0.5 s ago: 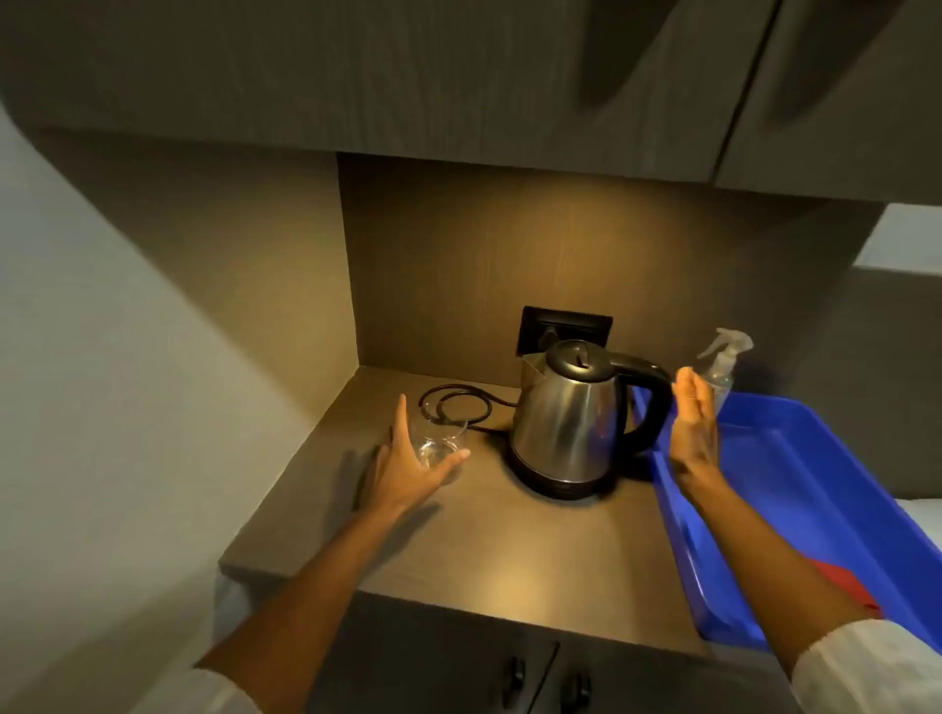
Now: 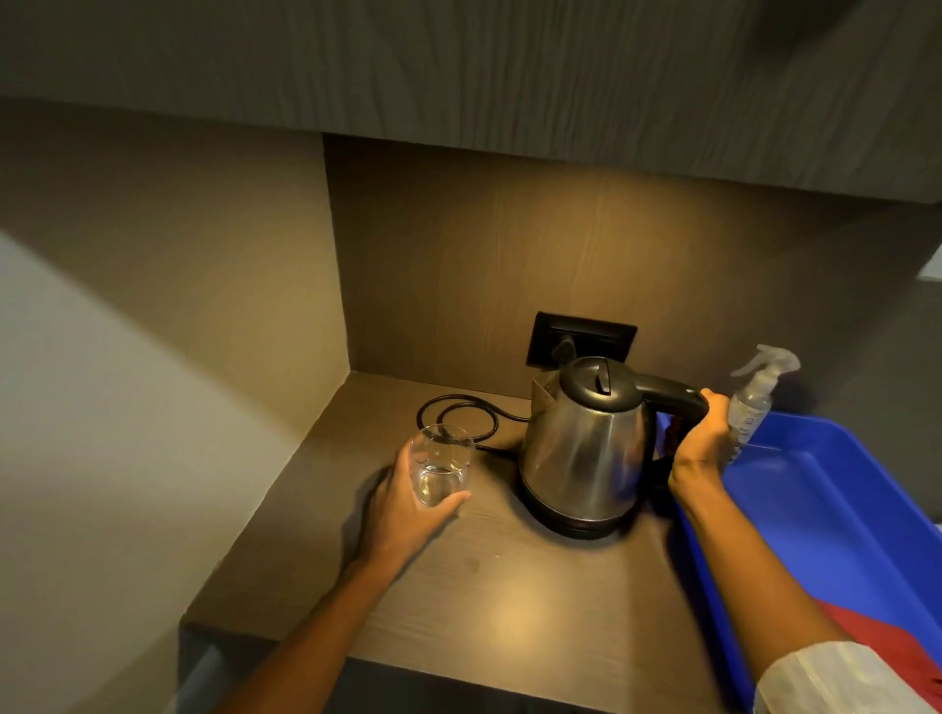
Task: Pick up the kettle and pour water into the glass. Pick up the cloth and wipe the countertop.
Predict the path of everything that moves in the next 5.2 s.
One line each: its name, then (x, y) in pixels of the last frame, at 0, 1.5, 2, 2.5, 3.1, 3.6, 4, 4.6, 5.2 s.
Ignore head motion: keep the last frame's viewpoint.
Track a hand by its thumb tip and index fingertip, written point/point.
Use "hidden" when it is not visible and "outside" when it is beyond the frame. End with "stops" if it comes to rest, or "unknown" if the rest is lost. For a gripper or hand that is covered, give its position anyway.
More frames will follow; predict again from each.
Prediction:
stainless steel electric kettle: (587, 446) (528, 396) (528, 392) (529, 388) (571, 427) (595, 436) (592, 448) stops
folded red cloth: (886, 648) (886, 648) (886, 648) (886, 648) (886, 648) (886, 648) (886, 648) (866, 670) (601, 586)
left hand: (469, 496)/(413, 434) (470, 496)/(420, 435) (470, 497)/(421, 437) (470, 499)/(420, 436) (468, 494)/(414, 435) (466, 495)/(416, 437) (478, 501)/(422, 442) (838, 641)/(843, 595) (579, 581)/(566, 552)
right hand: (708, 390)/(690, 401) (472, 285)/(520, 320) unknown

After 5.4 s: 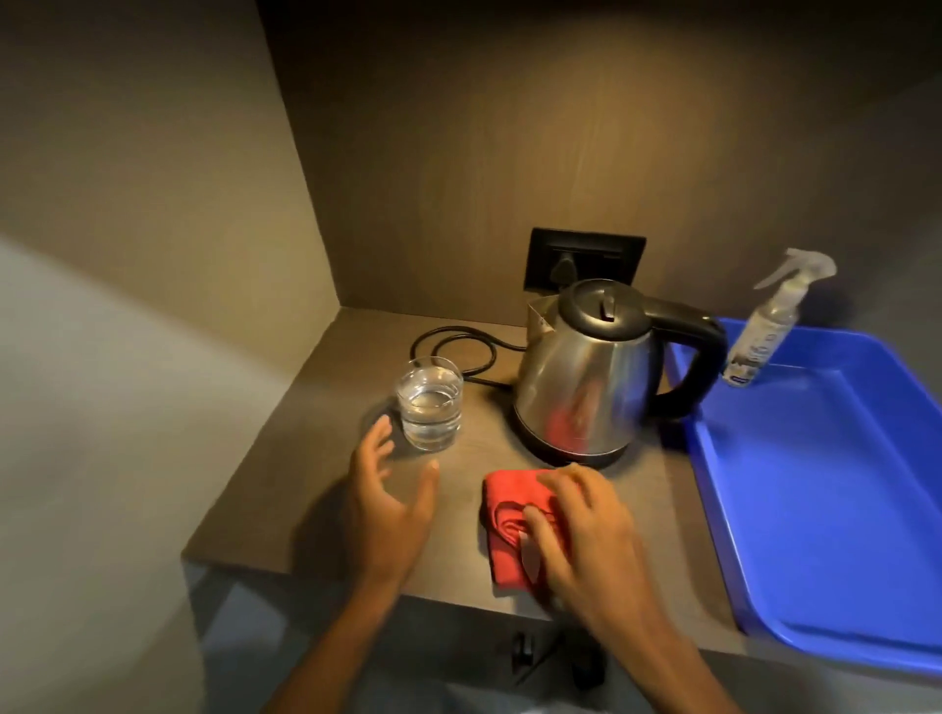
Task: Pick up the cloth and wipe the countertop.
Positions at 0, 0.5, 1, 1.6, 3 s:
clear drinking glass: (430, 403) (428, 395) (380, 372) (375, 389) (420, 404)
folded red cloth: (527, 524) (450, 515) (456, 419) (430, 468) (812, 504)
left hand: (437, 462)/(386, 415) (462, 420)/(408, 378) (417, 402)/(360, 350) (412, 412)/(351, 359) (760, 478)/(781, 452)
right hand: (526, 511)/(537, 471) (426, 560)/(427, 497) (432, 431)/(449, 391) (417, 507)/(409, 458) (811, 482)/(854, 467)

